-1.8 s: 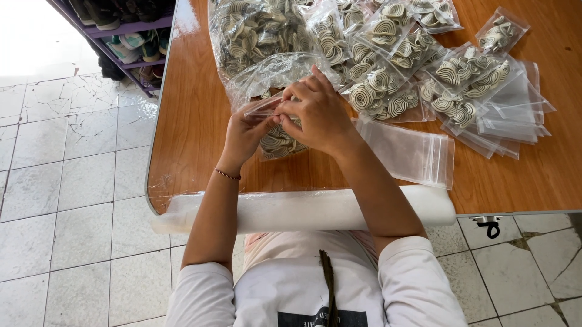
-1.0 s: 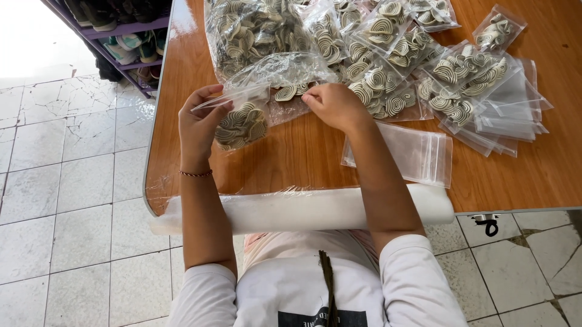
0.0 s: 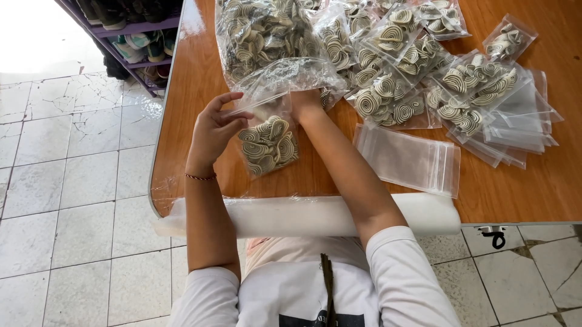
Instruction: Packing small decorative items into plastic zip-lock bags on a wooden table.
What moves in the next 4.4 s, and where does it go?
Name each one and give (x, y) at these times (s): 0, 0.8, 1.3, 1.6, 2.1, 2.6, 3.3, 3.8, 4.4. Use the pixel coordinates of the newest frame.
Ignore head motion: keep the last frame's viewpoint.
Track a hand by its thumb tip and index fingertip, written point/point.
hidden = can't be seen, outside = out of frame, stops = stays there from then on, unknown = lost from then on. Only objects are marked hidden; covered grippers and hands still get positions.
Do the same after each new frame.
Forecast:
clear zip bag of spiral pieces: (267, 138) (254, 121) (278, 126) (281, 127) (282, 127) (284, 125) (283, 132) (282, 128) (286, 132)
cream and brown spiral piece: hidden (299, 114) (307, 93) (286, 103) (277, 107) (288, 101) (297, 107) (296, 108) (305, 115)
left hand: (247, 124)/(241, 95) (237, 103)/(230, 92) (262, 104)/(254, 101) (273, 109)/(262, 99) (275, 112)/(262, 96) (282, 117)/(263, 92) (268, 109)/(268, 103) (265, 107)/(266, 100) (273, 112)/(273, 102)
right hand: (287, 104)/(283, 102) (307, 118)/(301, 113) (319, 97)/(317, 87) (297, 103)/(292, 97) (290, 104)/(287, 103) (295, 100)/(296, 101) (307, 89)/(301, 83) (304, 101)/(306, 98) (303, 103)/(304, 98)

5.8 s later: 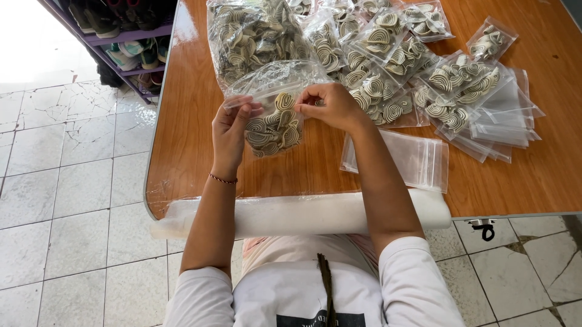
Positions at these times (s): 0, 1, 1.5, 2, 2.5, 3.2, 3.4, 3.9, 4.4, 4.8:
clear zip bag of spiral pieces: (273, 124) (278, 128) (259, 124) (248, 129) (253, 128) (259, 127) (261, 128) (268, 131) (275, 134) (275, 136)
cream and brown spiral piece: (284, 102) (295, 114) (274, 108) (262, 114) (266, 113) (272, 112) (275, 112) (282, 114) (291, 120) hidden
cream and brown spiral piece: hidden hidden hidden hidden hidden hidden hidden hidden (300, 89) (268, 114)
left hand: (247, 101)/(250, 94) (260, 108)/(265, 103) (234, 101)/(238, 101) (217, 95)/(220, 105) (224, 96)/(223, 98) (234, 101)/(231, 96) (237, 103)/(232, 96) (248, 109)/(241, 97) (252, 115)/(252, 100) (256, 119)/(255, 100)
right hand: (298, 112)/(298, 110) (291, 110)/(292, 107) (299, 95)/(300, 91) (307, 110)/(305, 106) (290, 118)/(288, 101) (290, 114)/(290, 102) (291, 111)/(292, 105) (291, 107)/(290, 98) (313, 89)/(315, 79) (284, 109)/(281, 108)

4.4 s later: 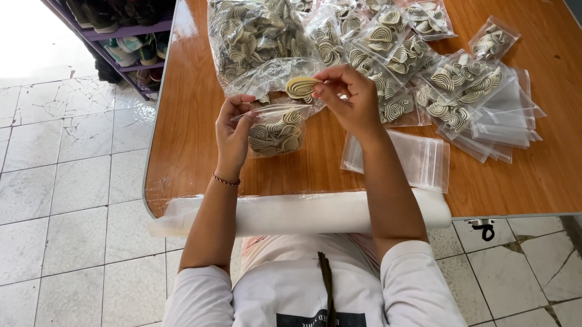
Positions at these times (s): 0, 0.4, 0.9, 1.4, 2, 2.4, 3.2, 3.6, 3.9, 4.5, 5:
clear zip bag of spiral pieces: (276, 133) (276, 135) (275, 135) (276, 135) (283, 138) (282, 150) (281, 143) (291, 146) (292, 135) (265, 106) (262, 106)
cream and brown spiral piece: (292, 118) hidden hidden hidden hidden (305, 130) hidden hidden hidden (271, 78) (275, 77)
cream and brown spiral piece: (302, 87) (269, 112) (265, 117) (265, 118) (271, 120) (277, 129) (277, 127) (282, 130) (287, 122) (243, 90) (241, 88)
left hand: (253, 113)/(253, 98) (257, 117)/(256, 98) (255, 118)/(258, 98) (255, 106)/(260, 107) (260, 108)/(266, 97) (258, 110)/(257, 86) (274, 120)/(275, 112) (278, 123)/(275, 104) (297, 146)/(292, 128) (265, 111)/(252, 90) (281, 124)/(269, 114)
right hand: (315, 87)/(317, 77) (285, 108)/(282, 106) (282, 112)/(275, 109) (275, 114)/(273, 110) (280, 114)/(275, 108) (291, 127)/(286, 120) (291, 123)/(286, 117) (292, 123)/(289, 120) (306, 114)/(301, 115) (275, 140)/(285, 110) (274, 123)/(279, 110)

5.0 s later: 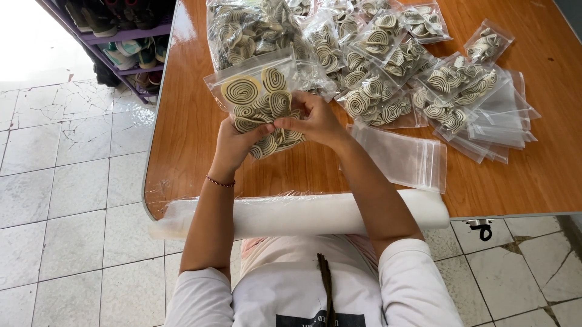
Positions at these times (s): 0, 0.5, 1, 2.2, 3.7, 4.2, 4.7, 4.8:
clear zip bag of spiral pieces: (261, 107) (273, 116) (278, 134) (279, 138) stops
cream and brown spiral piece: (274, 79) (298, 95) hidden hidden hidden hidden hidden hidden
cream and brown spiral piece: (240, 90) (262, 102) (268, 123) hidden hidden hidden hidden hidden
left hand: (279, 125)/(268, 116) (281, 120)/(275, 122) (268, 117)/(266, 115) (279, 126)/(274, 121) stops
right hand: (273, 125)/(278, 111) (282, 106)/(290, 97) (282, 115)/(283, 109) (284, 122)/(285, 119) (281, 123)/(284, 120) (283, 124)/(287, 121) stops

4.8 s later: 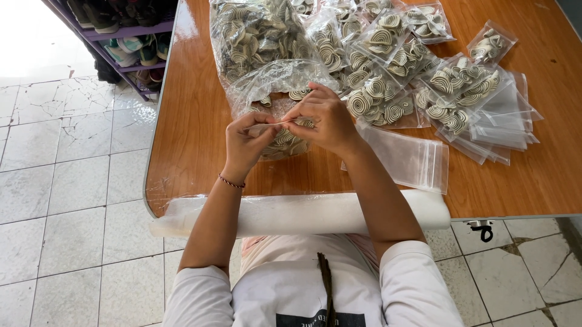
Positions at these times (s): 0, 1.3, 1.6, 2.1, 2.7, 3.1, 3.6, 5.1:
clear zip bag of spiral pieces: (284, 140) (285, 142) (285, 143) (285, 142) (285, 143) (285, 137) (288, 125) (376, 46)
cream and brown spiral piece: hidden hidden hidden hidden hidden (302, 122) (305, 111) (388, 12)
cream and brown spiral piece: hidden hidden hidden hidden hidden (276, 130) (277, 118) (365, 21)
left hand: (283, 128)/(277, 124) (287, 129)/(280, 123) (286, 129)/(281, 122) (287, 126)/(278, 115) (286, 127)/(278, 111) (277, 122)/(268, 108) (256, 107)/(250, 94) (243, 102)/(228, 81)
right hand: (287, 124)/(290, 121) (288, 125)/(290, 120) (287, 124)/(291, 121) (287, 125)/(290, 119) (287, 125)/(290, 119) (316, 113)/(317, 108) (317, 98)/(319, 98) (397, 59)/(401, 53)

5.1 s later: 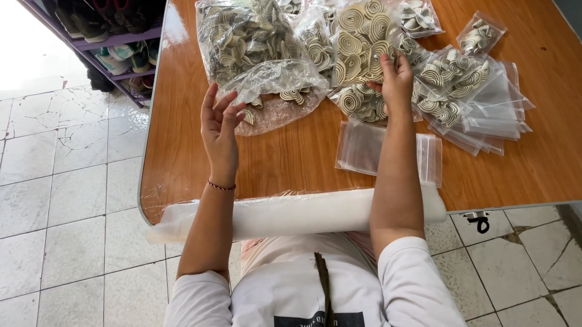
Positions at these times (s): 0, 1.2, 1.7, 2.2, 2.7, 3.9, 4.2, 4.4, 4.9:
clear zip bag of spiral pieces: (363, 44) (345, 57) stops
empty clear zip bag: (387, 153) (365, 151) (348, 144) (366, 151) (371, 150) (353, 146) (329, 130) (330, 127) (334, 130)
left hand: (232, 106)/(215, 86) (330, 175)/(328, 163) (299, 141)/(301, 133) (321, 160)/(322, 148) (321, 151)/(316, 139) (305, 150)/(307, 144) (283, 135)/(280, 134) (282, 135)/(282, 128) (304, 140)/(296, 121)
right hand: (385, 55)/(390, 49) (375, 56)/(385, 42) (388, 52)/(392, 36) (376, 57)/(365, 56) (364, 59)/(358, 57) (363, 63)/(348, 62) (332, 89)/(329, 82) (317, 127)/(317, 106) (331, 111)/(332, 109)

